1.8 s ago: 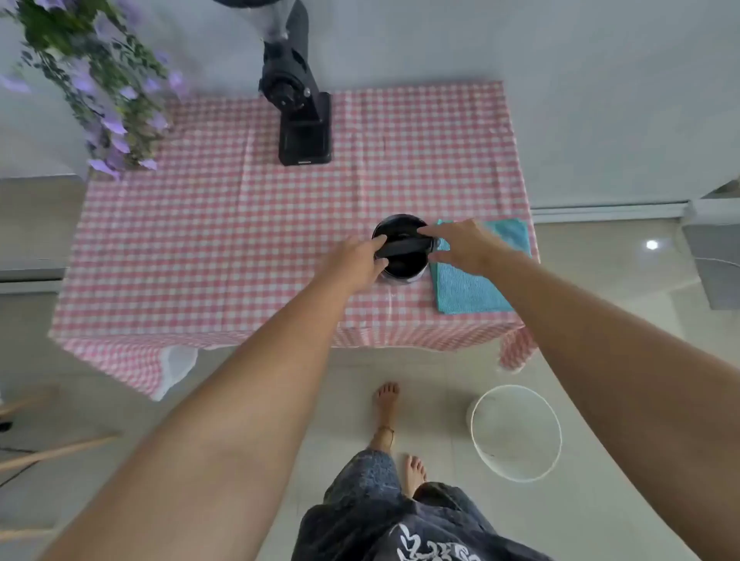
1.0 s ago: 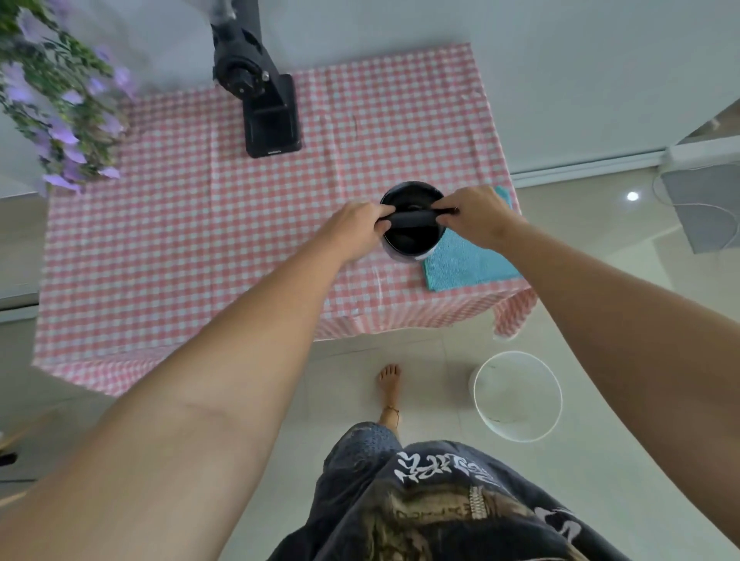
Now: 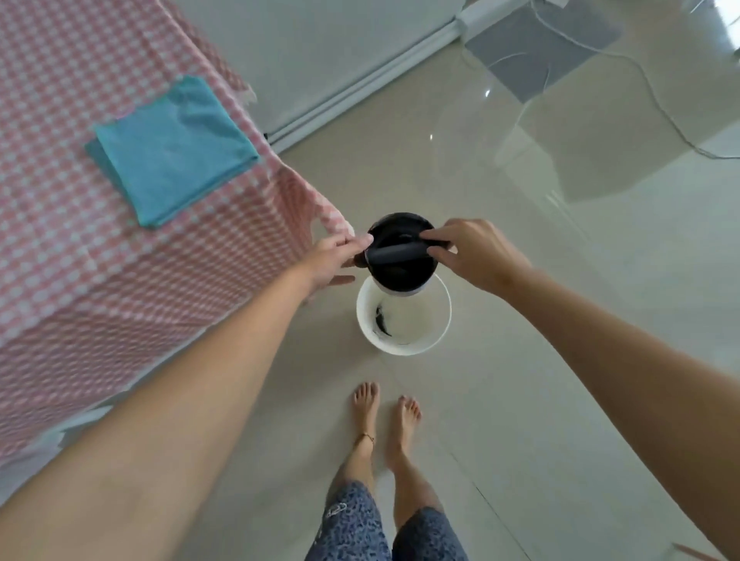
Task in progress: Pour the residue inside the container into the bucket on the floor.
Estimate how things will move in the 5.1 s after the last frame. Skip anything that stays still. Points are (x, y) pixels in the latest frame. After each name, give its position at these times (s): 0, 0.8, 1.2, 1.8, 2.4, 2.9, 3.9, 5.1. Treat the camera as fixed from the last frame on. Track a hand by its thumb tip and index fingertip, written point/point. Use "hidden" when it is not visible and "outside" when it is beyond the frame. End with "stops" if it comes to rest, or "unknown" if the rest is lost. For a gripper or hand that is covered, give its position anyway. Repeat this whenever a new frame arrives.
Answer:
black container with crossbar: (402, 253) (406, 298) (393, 292) (405, 296) (407, 295) (406, 293) (414, 305) (86, 250)
left hand: (373, 241)/(371, 251) (401, 303)/(395, 296) (395, 312)/(379, 281) (396, 320)/(391, 279) (393, 314)/(396, 279) (393, 311)/(396, 278) (407, 298)/(403, 303) (62, 250)/(76, 239)
right hand: (433, 245)/(422, 233) (438, 311)/(438, 291) (439, 333)/(447, 308) (433, 337)/(449, 308) (432, 338)/(448, 308) (432, 338)/(448, 309) (430, 310)/(426, 298) (36, 194)/(34, 165)

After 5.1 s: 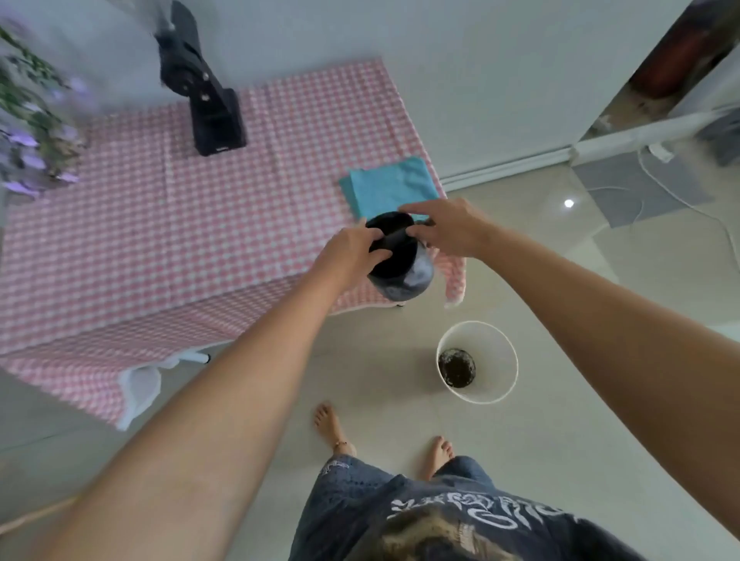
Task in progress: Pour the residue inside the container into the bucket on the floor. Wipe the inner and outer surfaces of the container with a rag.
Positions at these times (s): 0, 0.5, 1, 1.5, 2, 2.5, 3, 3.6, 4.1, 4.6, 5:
black container with crossbar: (399, 254) (268, 199) (248, 160) (233, 141) (231, 116) (236, 120) (230, 127) (236, 105) (246, 101) (239, 110) (212, 135)
teal cleaning rag: (391, 189) (391, 189) (391, 189) (377, 145) (235, 75) (256, 100) (240, 96) (257, 84) (280, 92) (269, 109) (242, 88)
left hand: (385, 250)/(381, 245) (246, 192)/(249, 197) (228, 158)/(230, 163) (209, 136)/(216, 150) (219, 106)/(225, 126) (217, 112)/(224, 131) (224, 117)/(232, 141) (221, 98)/(226, 121) (230, 93)/(232, 116) (224, 91)/(229, 110) (222, 111)/(237, 123)
right hand: (411, 225)/(401, 208) (399, 236)/(406, 244) (414, 219)/(419, 226) (410, 127)/(430, 116) (219, 76)/(213, 63) (239, 64)/(227, 74) (228, 105)/(221, 86) (248, 88)/(239, 61) (258, 53)/(248, 63) (247, 59)/(247, 81) (216, 119)/(210, 83)

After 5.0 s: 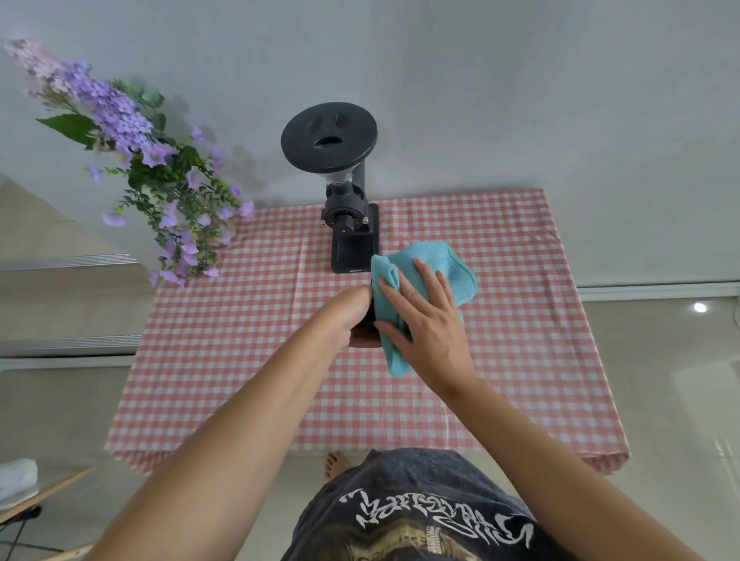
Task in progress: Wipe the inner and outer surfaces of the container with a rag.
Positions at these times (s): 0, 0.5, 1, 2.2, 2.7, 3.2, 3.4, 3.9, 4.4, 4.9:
black container with crossbar: (369, 320) (390, 281) (404, 298) (397, 278) (407, 254) (395, 239) (383, 231) (378, 222) (380, 213) (384, 191)
teal cleaning rag: (419, 289) (425, 309) (450, 324) (447, 311) (433, 295) (428, 272) (427, 277) (431, 262) (433, 258) (436, 272)
left hand: (385, 295)/(398, 311) (381, 271)/(385, 289) (394, 276)/(403, 276) (402, 253)/(413, 245) (395, 231)/(408, 193) (380, 223)/(370, 183) (351, 222)/(340, 186) (397, 233)/(362, 170) (389, 226)/(347, 163) (358, 193)/(329, 150)
right hand: (382, 319)/(386, 280) (416, 284)/(420, 249) (443, 266)/(422, 262) (438, 249)/(422, 227) (432, 243)/(435, 209) (436, 234)/(429, 204) (439, 229)/(424, 205) (427, 208)/(408, 177) (432, 207)/(428, 187) (452, 207)/(436, 183)

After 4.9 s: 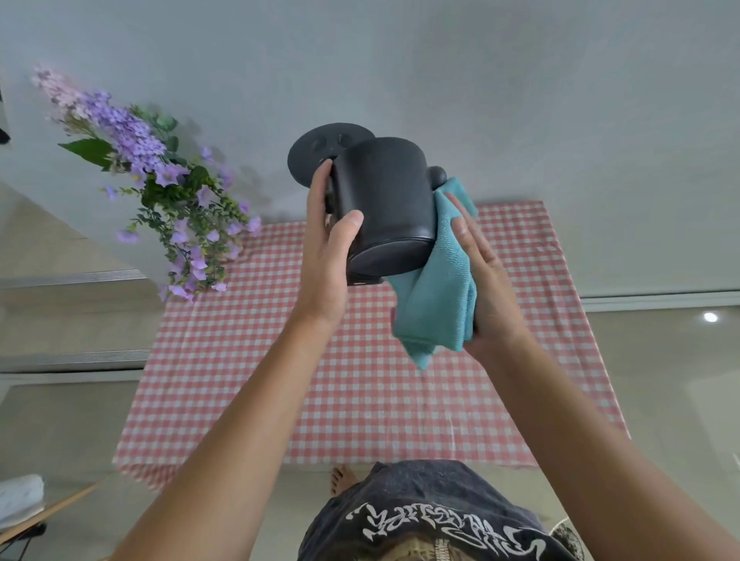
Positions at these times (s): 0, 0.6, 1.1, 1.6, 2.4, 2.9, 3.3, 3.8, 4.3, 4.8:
black container with crossbar: (385, 207) (385, 211) (392, 211) (402, 215) (400, 251) (377, 249) (380, 269) (376, 275) (397, 306) (379, 289)
teal cleaning rag: (437, 283) (431, 284) (427, 291) (437, 289) (485, 267) (468, 288) (468, 315) (462, 345) (468, 298) (450, 356)
left hand: (361, 210)/(333, 170) (360, 208)/(384, 215) (368, 193)/(381, 195) (359, 200)/(339, 162) (407, 279)/(372, 193) (403, 297)/(367, 195) (401, 314)/(373, 218) (392, 315)/(365, 223) (405, 345)/(399, 238) (398, 325)/(362, 241)
right hand: (450, 221)/(435, 199) (448, 225)/(435, 197) (452, 233)/(437, 207) (448, 240)/(453, 203) (469, 209)/(438, 188) (419, 254)/(398, 247) (423, 273)/(402, 269) (414, 289)/(400, 289) (420, 270)/(402, 277) (421, 297)/(406, 293)

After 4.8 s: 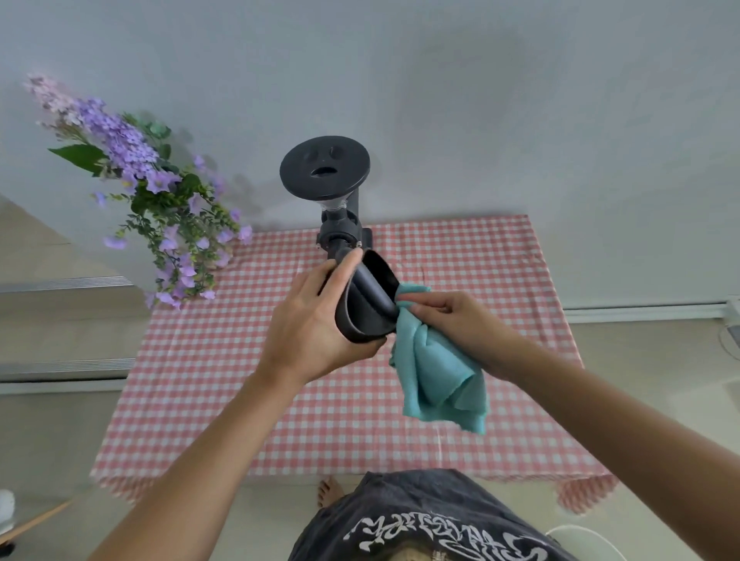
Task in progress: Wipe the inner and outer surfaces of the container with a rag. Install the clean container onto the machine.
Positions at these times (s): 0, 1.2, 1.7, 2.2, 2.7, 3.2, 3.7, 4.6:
black container with crossbar: (368, 297) (380, 309) (365, 361) (348, 312) stops
teal cleaning rag: (437, 364) (527, 389) (527, 389) (527, 389) (527, 389) (527, 389) (526, 398) (581, 420)
left hand: (386, 334)/(352, 251) (412, 330)/(339, 275) (359, 371)/(335, 317) (338, 332)/(326, 283) (331, 321)/(326, 283) (328, 330)/(308, 294) (307, 434)/(302, 414) (543, 397)/(550, 393)
right hand: (408, 306)/(394, 301) (437, 313)/(444, 272) (384, 351)/(385, 319) (359, 322)/(356, 279) (363, 318)/(361, 277) (383, 326)/(400, 279) (534, 426)/(553, 415) (583, 390)/(567, 406)

